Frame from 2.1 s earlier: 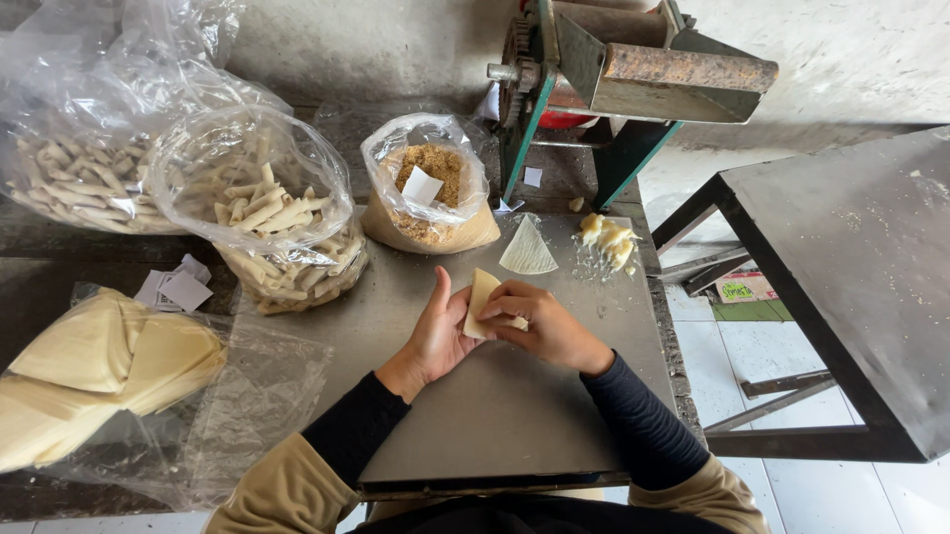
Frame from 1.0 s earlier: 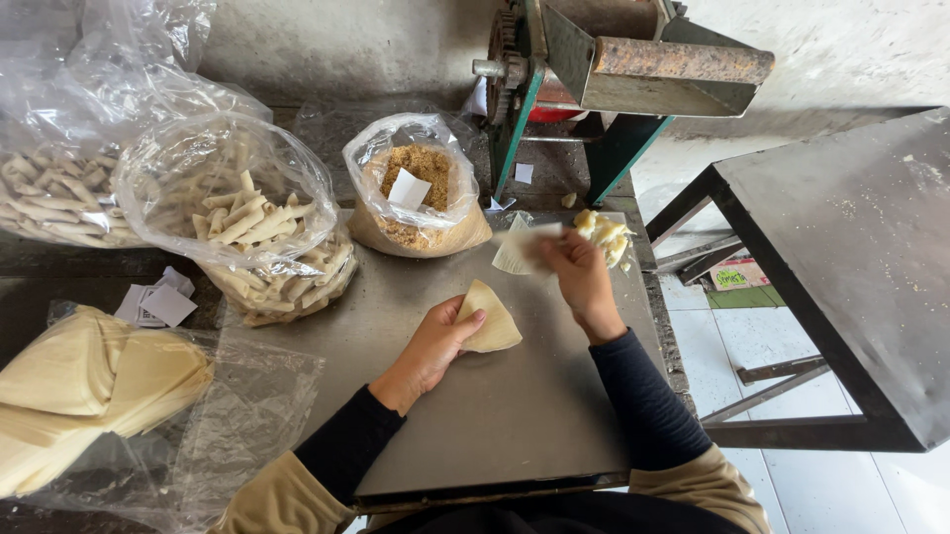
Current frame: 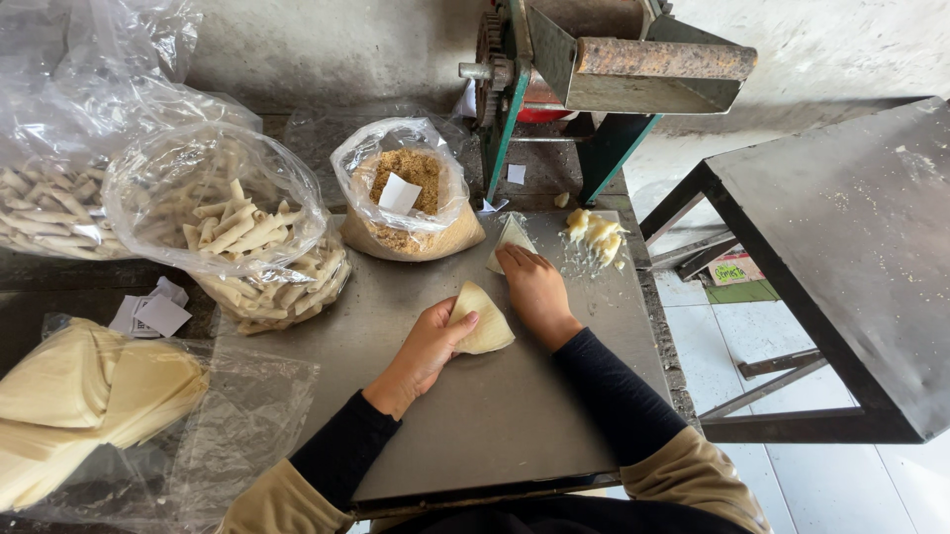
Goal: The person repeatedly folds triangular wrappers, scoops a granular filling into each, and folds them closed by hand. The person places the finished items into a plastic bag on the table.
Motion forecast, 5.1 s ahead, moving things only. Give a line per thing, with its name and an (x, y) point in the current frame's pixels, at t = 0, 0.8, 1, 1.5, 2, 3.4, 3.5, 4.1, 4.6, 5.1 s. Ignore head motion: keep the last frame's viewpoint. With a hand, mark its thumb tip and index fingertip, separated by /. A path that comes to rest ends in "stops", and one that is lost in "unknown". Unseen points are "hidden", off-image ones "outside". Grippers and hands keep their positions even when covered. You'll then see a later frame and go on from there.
thin triangular wrapper: hidden hidden hidden (474, 317) (506, 272) (511, 253) (513, 255) (513, 255) (513, 255) hidden
thin triangular wrapper: hidden hidden hidden hidden hidden hidden hidden (472, 299) (552, 235) (510, 258)
left hand: (476, 313)/(486, 309) (420, 275)/(486, 292) (420, 274)/(485, 291) (451, 283)/(487, 296) (472, 309)/(483, 302) (452, 290)/(481, 299) (434, 281)/(479, 294) (478, 314)/(484, 299) (472, 311)/(481, 302) unknown
right hand: (515, 272)/(501, 250) (477, 344)/(472, 324) (482, 335)/(476, 322) (482, 319)/(478, 312) (518, 266)/(510, 269) (498, 282)/(501, 258) (492, 303)/(493, 270) (482, 307)/(481, 305) (549, 245)/(539, 234) (527, 285)/(506, 261)

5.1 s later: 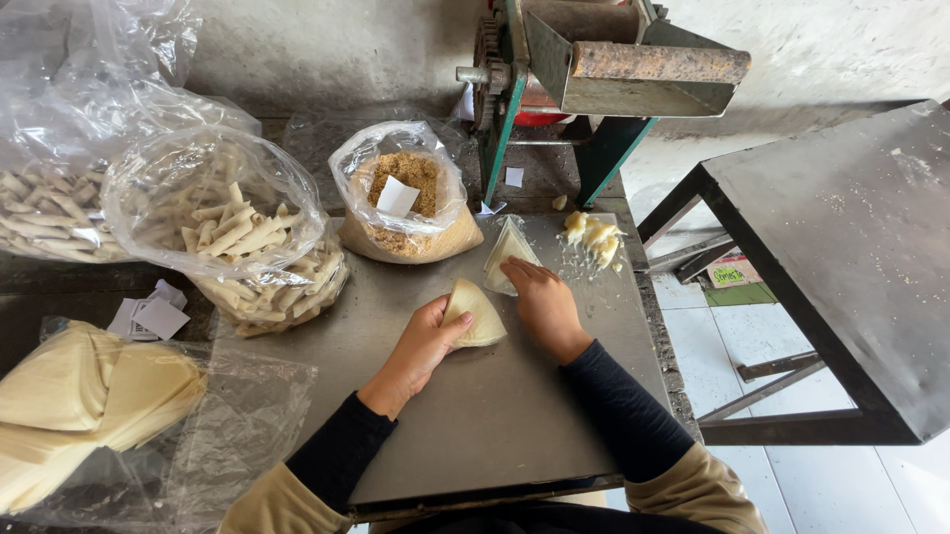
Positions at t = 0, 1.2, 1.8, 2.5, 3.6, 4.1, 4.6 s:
thin triangular wrapper: hidden hidden hidden (474, 320) (512, 267) stops
right hand: (527, 288)/(506, 264) (480, 335)/(469, 319) (484, 337)/(480, 324) (481, 323)/(476, 320) (533, 275)/(514, 256) (526, 299)/(508, 274) (517, 302)/(506, 279)

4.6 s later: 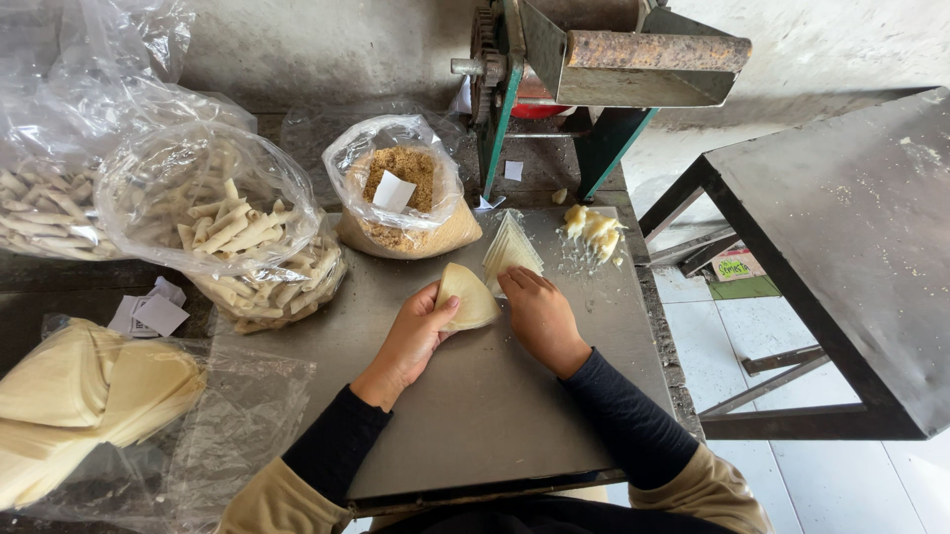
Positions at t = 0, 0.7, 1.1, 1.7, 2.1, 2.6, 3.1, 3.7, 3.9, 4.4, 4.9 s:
thin triangular wrapper: hidden hidden (479, 297) (558, 234) (507, 264) stops
left hand: (457, 298)/(469, 287) (475, 324)/(486, 297) (464, 313)/(479, 293) (464, 300)/(474, 289) (460, 297)/(471, 287) (458, 296)/(470, 287) (421, 268)/(465, 277) (438, 272)/(477, 286) (441, 275)/(477, 288) (470, 320)/(485, 286) (468, 311)/(484, 283)
right hand: (514, 298)/(503, 275) (478, 320)/(476, 309) (510, 280)/(504, 265) (552, 244)/(544, 232) (523, 285)/(508, 269) (523, 297)/(508, 277) (522, 286)/(508, 265) (477, 322)/(475, 314) stops

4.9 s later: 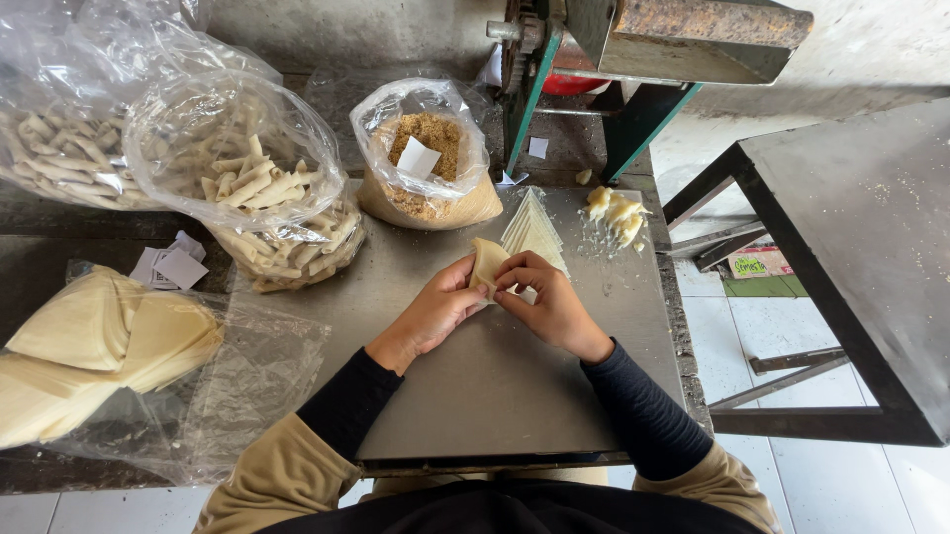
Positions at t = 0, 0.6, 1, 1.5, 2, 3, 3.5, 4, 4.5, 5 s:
stack of triangular wrappers: (488, 268) (489, 271) (490, 282) (492, 285) (480, 268) (485, 269) (500, 285) (500, 288) (482, 269) (484, 269)
thin triangular wrapper: hidden hidden (495, 269) (523, 255) (534, 257) (540, 254) (540, 254) hidden hidden hidden
left hand: (486, 288)/(503, 262) (499, 295)/(506, 265) (487, 283)/(501, 262) (485, 276)/(498, 270) (464, 260)/(478, 253) (461, 254)/(484, 254) (503, 301)/(515, 283) (488, 283)/(502, 271) (470, 266)/(483, 253) (470, 266)/(481, 253)
right hand: (498, 297)/(495, 290) (503, 290)/(501, 284) (502, 282)/(506, 274) (542, 253)/(531, 247) (555, 268)/(536, 253) (531, 293)/(528, 270) (505, 309)/(505, 290) (565, 255)/(557, 249) (558, 292)/(531, 269) (549, 300)/(530, 283)

